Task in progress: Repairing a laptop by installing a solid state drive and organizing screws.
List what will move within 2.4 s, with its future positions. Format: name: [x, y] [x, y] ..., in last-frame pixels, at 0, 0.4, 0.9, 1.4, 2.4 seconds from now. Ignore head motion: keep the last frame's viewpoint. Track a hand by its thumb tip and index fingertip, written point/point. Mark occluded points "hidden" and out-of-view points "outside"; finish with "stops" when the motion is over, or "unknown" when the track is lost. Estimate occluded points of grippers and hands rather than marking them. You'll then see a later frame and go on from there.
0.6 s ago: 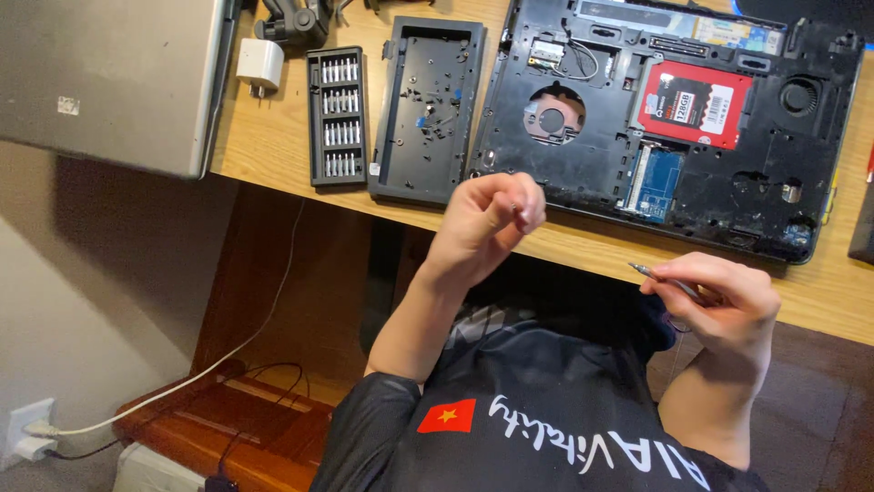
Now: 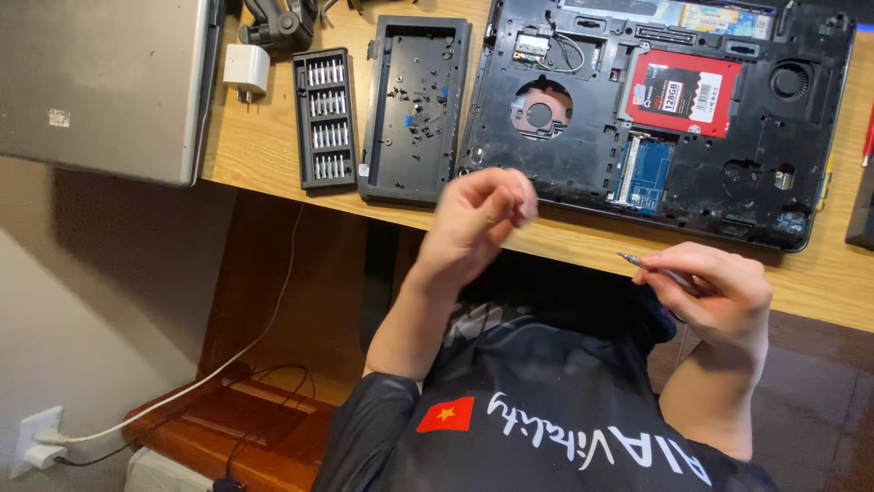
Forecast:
silver precision screwdriver: [662, 272] [659, 265] [654, 260] [650, 258] [647, 255]
left hand: [500, 190]/[511, 205] [384, 161]/[407, 155] [392, 164]/[417, 166] [396, 153]/[422, 161] [399, 157]/[388, 152]
right hand: [649, 272]/[654, 255] [651, 268]/[649, 248] [644, 263]/[642, 243] [640, 260]/[640, 240] [635, 256]/[638, 244]

